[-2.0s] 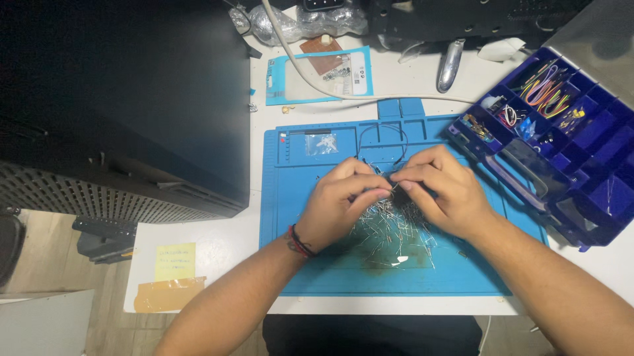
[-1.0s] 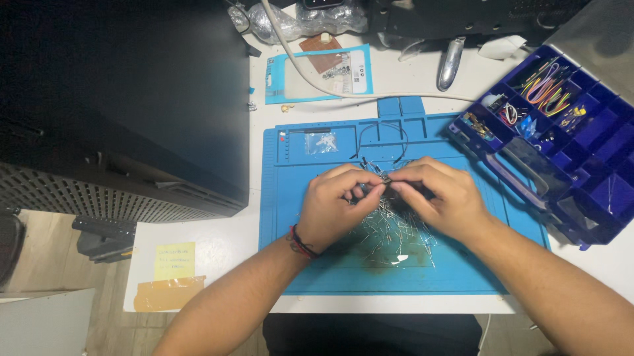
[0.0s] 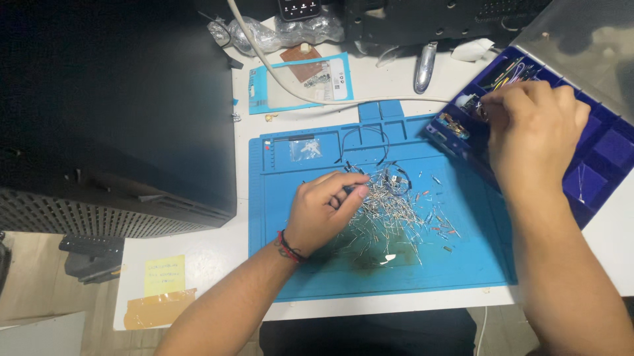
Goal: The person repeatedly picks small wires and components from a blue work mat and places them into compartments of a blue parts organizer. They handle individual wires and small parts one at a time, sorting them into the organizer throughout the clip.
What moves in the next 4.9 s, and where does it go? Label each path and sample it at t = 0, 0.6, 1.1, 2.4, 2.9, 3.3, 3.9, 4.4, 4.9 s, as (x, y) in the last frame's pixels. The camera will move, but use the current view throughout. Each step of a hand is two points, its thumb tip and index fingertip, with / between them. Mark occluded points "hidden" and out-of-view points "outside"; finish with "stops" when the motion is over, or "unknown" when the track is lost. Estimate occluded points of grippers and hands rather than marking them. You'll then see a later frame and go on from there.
short dark connector wire: (350, 189) (343, 186) (334, 183) hidden (372, 198) (394, 164) hidden hidden hidden
left hand: (364, 190)/(367, 182) (360, 186)/(363, 179) (352, 179)/(354, 174) (299, 179)/(291, 190) (371, 203)/(375, 197) (365, 190)/(372, 180) (349, 185)/(345, 185) (353, 199)/(339, 203) (352, 196)/(345, 197)
right hand: (489, 101)/(487, 101) (488, 137)/(477, 117) (481, 136)/(480, 118) (406, 160)/(409, 161) (380, 201)/(370, 201) (409, 159)/(401, 162) (448, 122)/(461, 87) (427, 182)/(434, 178) (426, 180)/(429, 177)

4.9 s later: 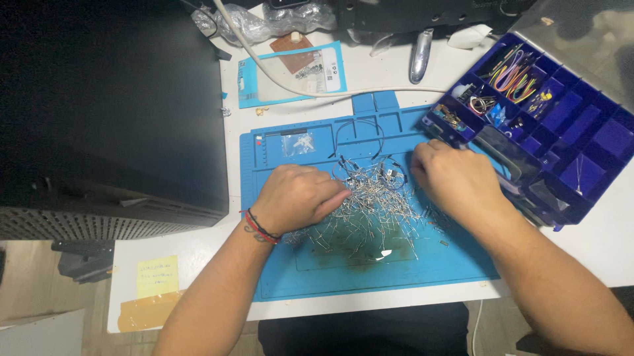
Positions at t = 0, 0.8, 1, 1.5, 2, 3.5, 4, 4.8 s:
left hand: (346, 191)/(339, 192) (346, 191)/(325, 200) (346, 189)/(323, 199) (353, 201)/(354, 188) (344, 197)/(336, 190) (330, 193)/(335, 187) (333, 188)/(326, 186) (359, 187)/(363, 182)
right hand: (421, 172)/(424, 169) (551, 152)/(560, 151) (552, 125)/(562, 128) (389, 202)/(393, 197) (383, 195)/(388, 182) (364, 203)/(369, 197) (369, 183)/(365, 167) (368, 188)/(364, 172)

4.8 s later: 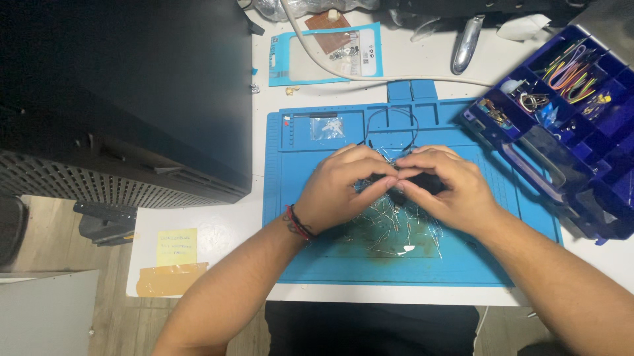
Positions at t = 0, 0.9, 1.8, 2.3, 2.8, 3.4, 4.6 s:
left hand: (393, 178)/(397, 173) (383, 173)/(384, 174) (387, 176)/(393, 172) (394, 185)/(399, 180) (390, 181)/(394, 178) (393, 180)/(397, 174) (389, 176)/(396, 172)
right hand: (399, 180)/(398, 163) (394, 179)/(390, 163) (402, 173)/(400, 177) (400, 179)/(398, 180) (402, 176)/(404, 179) (404, 175)/(406, 177) (398, 178)/(401, 177)

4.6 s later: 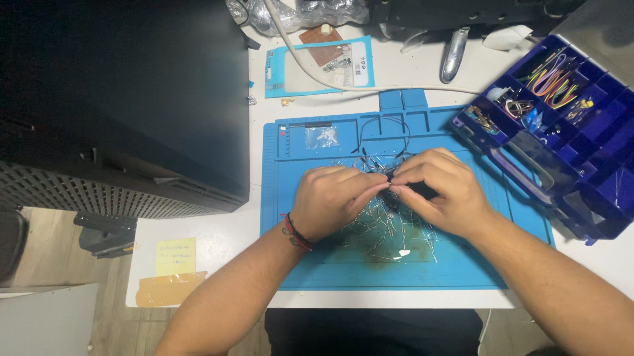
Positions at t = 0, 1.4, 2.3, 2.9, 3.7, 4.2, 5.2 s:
small resistor with bent leads: hidden hidden hidden hidden (374, 176) (379, 186) (392, 184)
left hand: (382, 183)/(389, 179) (384, 187)/(391, 184) (381, 181)/(385, 180) (388, 191)/(361, 187) (383, 187)/(370, 172) (386, 190)/(375, 172) (389, 190)/(395, 180)
right hand: (391, 185)/(394, 184) (393, 185)/(396, 186) (397, 180)/(399, 181) outside/(629, 95) (531, 106)/(545, 78) (380, 196)/(379, 186) (397, 175)/(401, 177)

